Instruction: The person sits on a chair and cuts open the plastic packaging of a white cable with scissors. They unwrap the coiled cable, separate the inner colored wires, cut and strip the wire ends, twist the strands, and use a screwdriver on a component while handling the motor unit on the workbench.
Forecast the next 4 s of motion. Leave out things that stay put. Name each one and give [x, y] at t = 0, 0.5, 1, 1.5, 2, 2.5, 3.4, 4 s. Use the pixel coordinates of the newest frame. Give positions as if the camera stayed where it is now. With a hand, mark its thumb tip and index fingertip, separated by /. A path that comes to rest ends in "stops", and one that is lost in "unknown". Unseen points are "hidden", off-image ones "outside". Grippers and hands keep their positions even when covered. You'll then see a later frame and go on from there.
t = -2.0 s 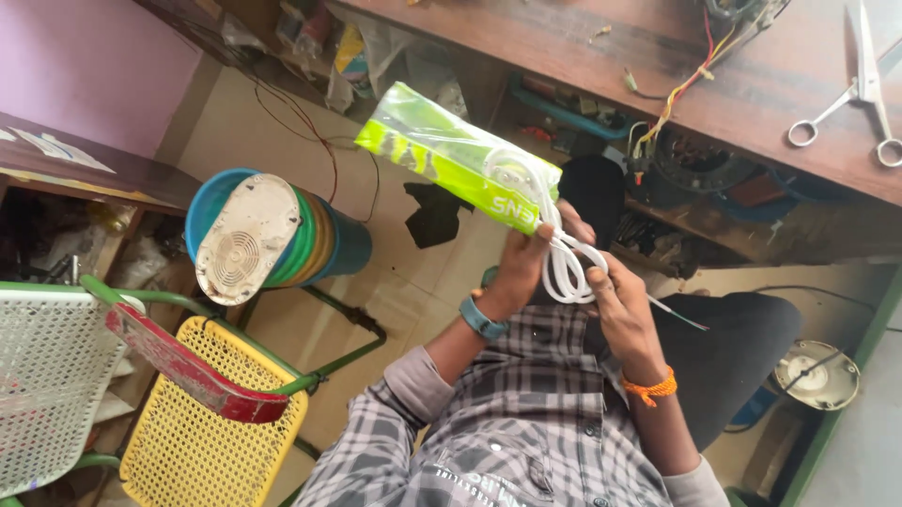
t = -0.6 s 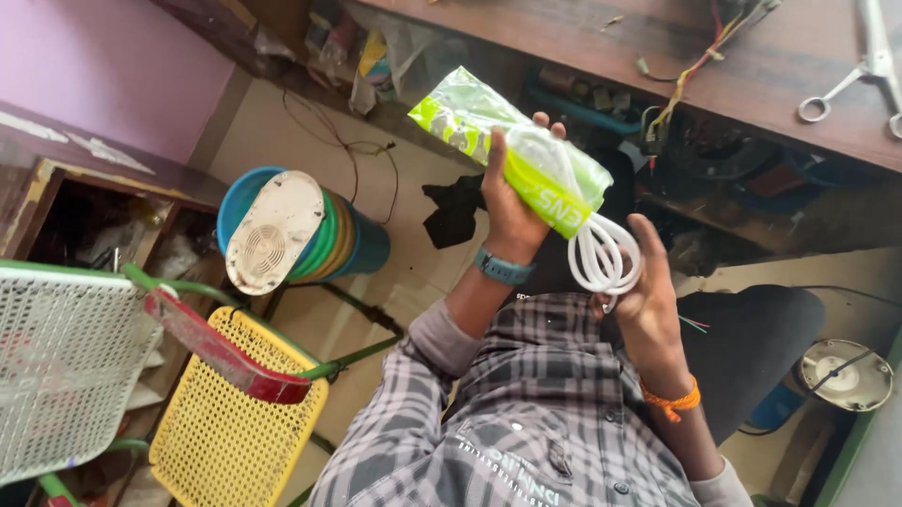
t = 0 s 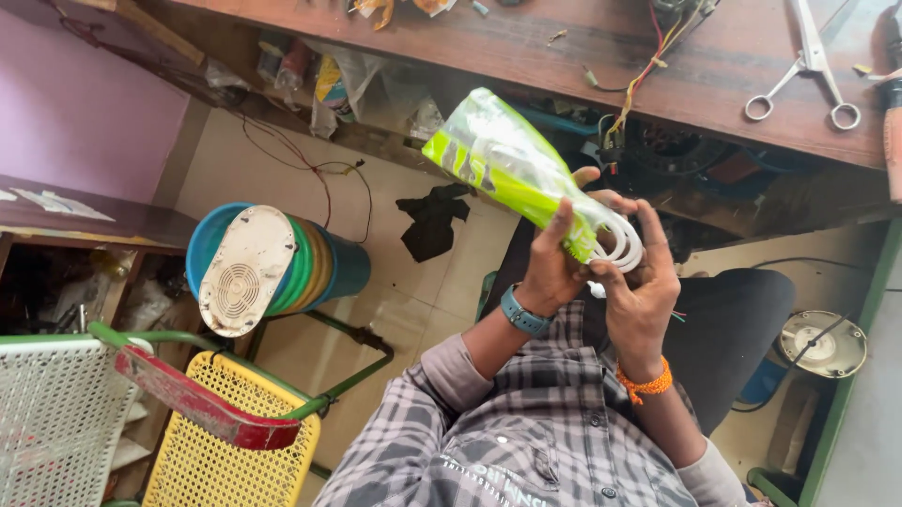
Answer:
green and clear plastic packet: [514, 172] [527, 207] [557, 257] [556, 275] [532, 263] [484, 294] [374, 275] [451, 294]
white power cable: [592, 225] [578, 232] [599, 246] [606, 277] [574, 271] [558, 338] [544, 324] [561, 338]
left hand: [563, 198]/[596, 179] [541, 210]/[567, 191] [622, 251]/[664, 247] [575, 256]/[581, 237] [557, 263]/[568, 261] [547, 289]/[542, 289] [386, 266]/[397, 276] [471, 256]/[475, 270]
right hand: [598, 257]/[639, 208] [611, 258]/[614, 238] [625, 248]/[622, 239] [631, 269]/[619, 270] [590, 289]/[591, 280] [559, 355]/[562, 337] [791, 375]/[798, 335] [709, 391]/[715, 354]

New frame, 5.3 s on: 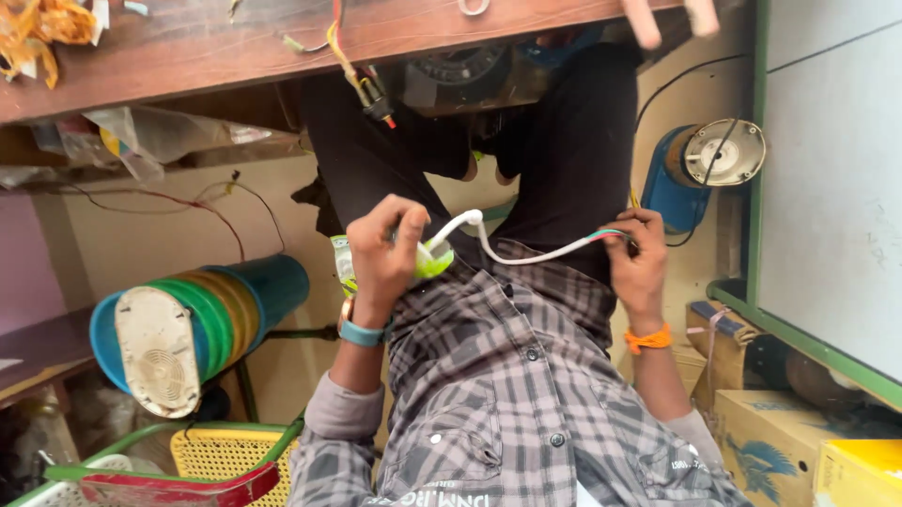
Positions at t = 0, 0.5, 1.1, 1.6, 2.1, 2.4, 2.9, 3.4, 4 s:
green and clear plastic packet: [402, 262] [347, 218] [382, 273] [356, 230] stops
white power cable: [486, 246] [477, 237] [569, 258] [566, 268] [537, 236] [537, 248] [496, 251] [440, 258] [469, 189]
left hand: [419, 208]/[418, 221] [390, 177]/[400, 189] [435, 237]/[445, 252] [542, 244]/[552, 222] [542, 203]/[547, 187] [544, 199]/[550, 194] [467, 194]/[486, 209] [414, 201]/[425, 218] [468, 235]/[485, 253]
right hand: [604, 229]/[606, 225] [590, 226]/[625, 197] [862, 189]/[882, 184] [610, 186]/[621, 182] [547, 180]/[570, 173] [534, 203]/[537, 193] [565, 183]/[539, 226] [488, 214]/[479, 255] [532, 183]/[505, 220]

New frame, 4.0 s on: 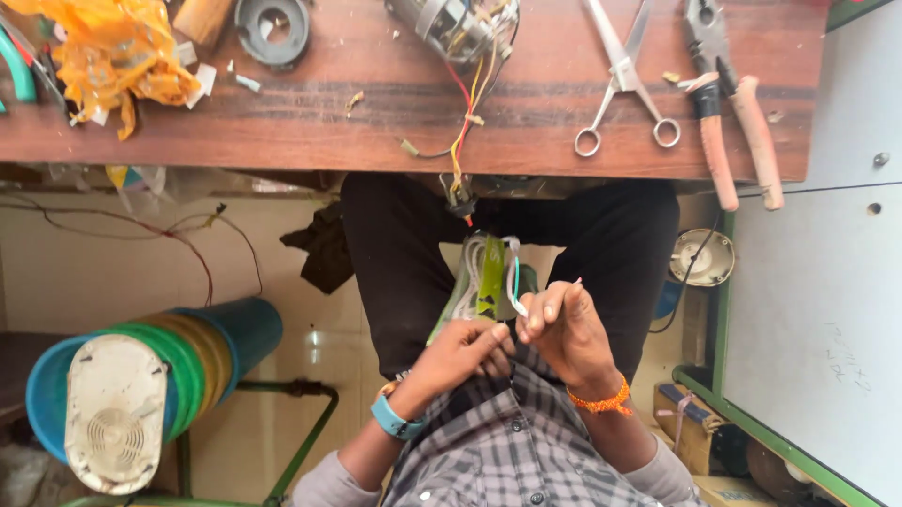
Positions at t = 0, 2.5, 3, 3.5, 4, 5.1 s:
green and clear plastic packet: [476, 286] outside [220, 31] stops
white power cable: [513, 282] outside [166, 159] [212, 187] [233, 199] [206, 205]
steel scissors: [624, 76] [624, 76] [622, 53] [517, 176] [427, 281] [453, 276]
left hand: [504, 323]/[513, 339] outside [246, 219]/[253, 197] [332, 235]/[331, 209] [368, 246]/[376, 224] [263, 295]/[297, 276]
right hand: [583, 290]/[554, 320] [697, 223]/[688, 218] [601, 100]/[658, 34] unknown

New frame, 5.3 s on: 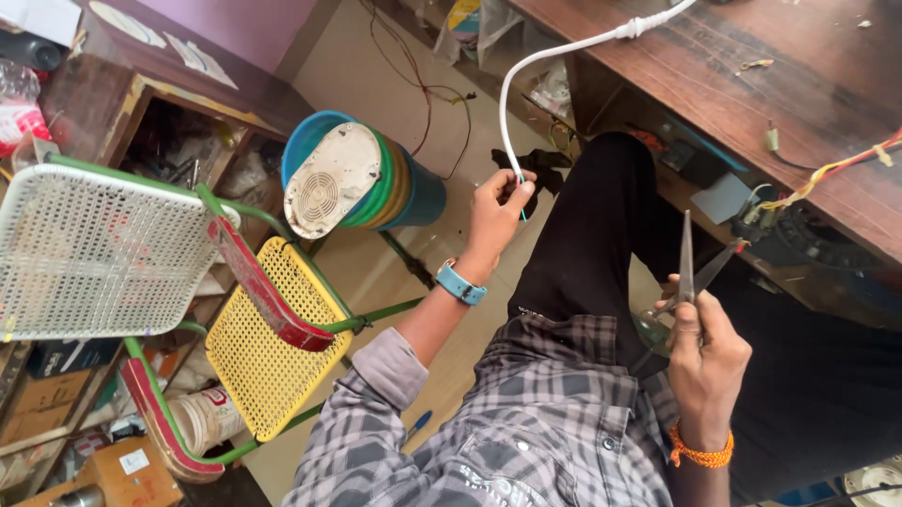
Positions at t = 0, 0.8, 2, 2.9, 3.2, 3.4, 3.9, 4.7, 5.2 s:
white power cable: [510, 77] [525, 92] [522, 73] [538, 78] [525, 81] [523, 88] [536, 100] [544, 122] [558, 135]
steel scissors: [686, 293] [596, 271] [595, 243] [620, 237] [612, 237] [781, 293] hidden hidden hidden
left hand: [530, 179]/[536, 176] [565, 209]/[585, 192] [561, 188]/[576, 181] [591, 208]/[616, 189] [571, 194]/[589, 184] [561, 193]/[576, 183] [583, 210]/[592, 209] [585, 236]/[593, 220] [558, 230]/[568, 227]
right hand: [681, 297]/[677, 279] [594, 280]/[593, 248] [603, 258]/[585, 239] [611, 252]/[619, 210] [613, 250]/[613, 210] [780, 322]/[790, 283] unknown

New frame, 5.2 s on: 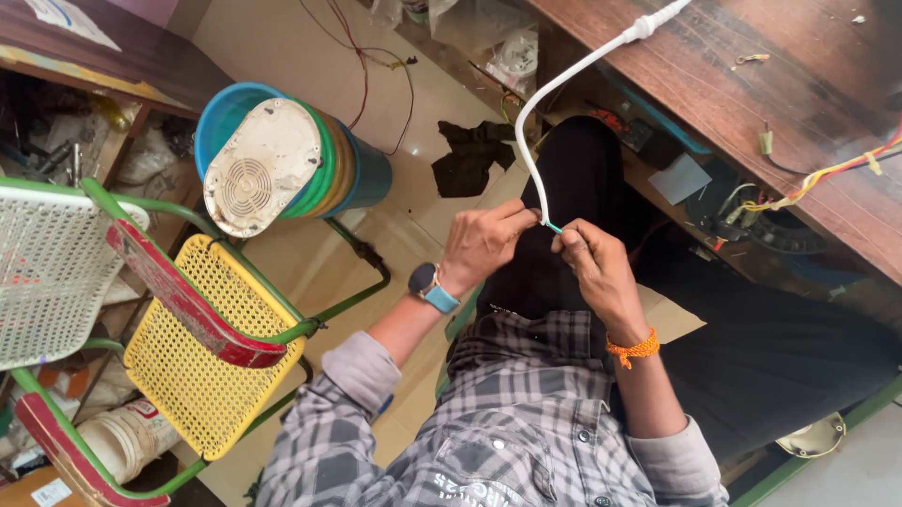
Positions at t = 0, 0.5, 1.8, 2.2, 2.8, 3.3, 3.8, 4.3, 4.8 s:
white power cable: [523, 118] [515, 103] [516, 92] [544, 91] [556, 90] [643, 91] [554, 65] [546, 78] [588, 65]
left hand: [525, 222]/[536, 218] [536, 229]/[555, 213] [558, 221]/[558, 195] [596, 191]/[619, 194] [612, 214]/[597, 153] [529, 118]/[552, 185] [441, 68]/[480, 133] [449, 71]/[475, 131] [567, 172]/[581, 114]
right hand: [563, 229]/[557, 250] [558, 231]/[549, 248] [614, 195]/[585, 195] [637, 153]/[611, 152] [630, 156]/[613, 153] [679, 155]/[633, 189] [580, 131]/[554, 187] [597, 156]/[573, 198] [724, 111]/[667, 138]

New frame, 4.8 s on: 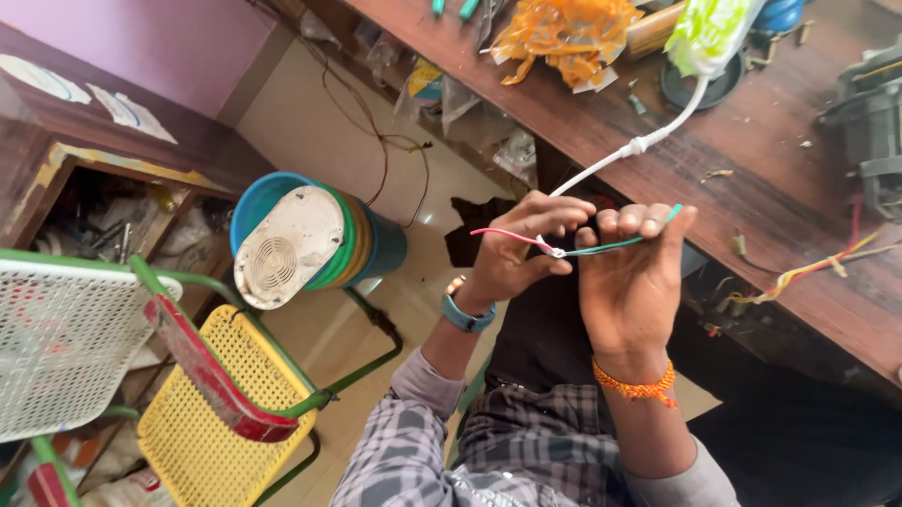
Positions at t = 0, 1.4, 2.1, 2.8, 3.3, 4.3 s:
white power cable: [578, 179] [575, 177] [550, 212] [584, 195] [603, 188] [648, 181]
left hand: [564, 269]/[575, 218] [509, 203]/[507, 259] [468, 205]/[501, 222] [626, 298]/[632, 279] [623, 257]/[639, 239] [631, 200]/[661, 198]
right hand: [700, 219]/[651, 241] [683, 289]/[646, 339] [694, 305]/[658, 352] [734, 331]/[718, 303] [647, 265]/[645, 252] [735, 271]/[694, 239]

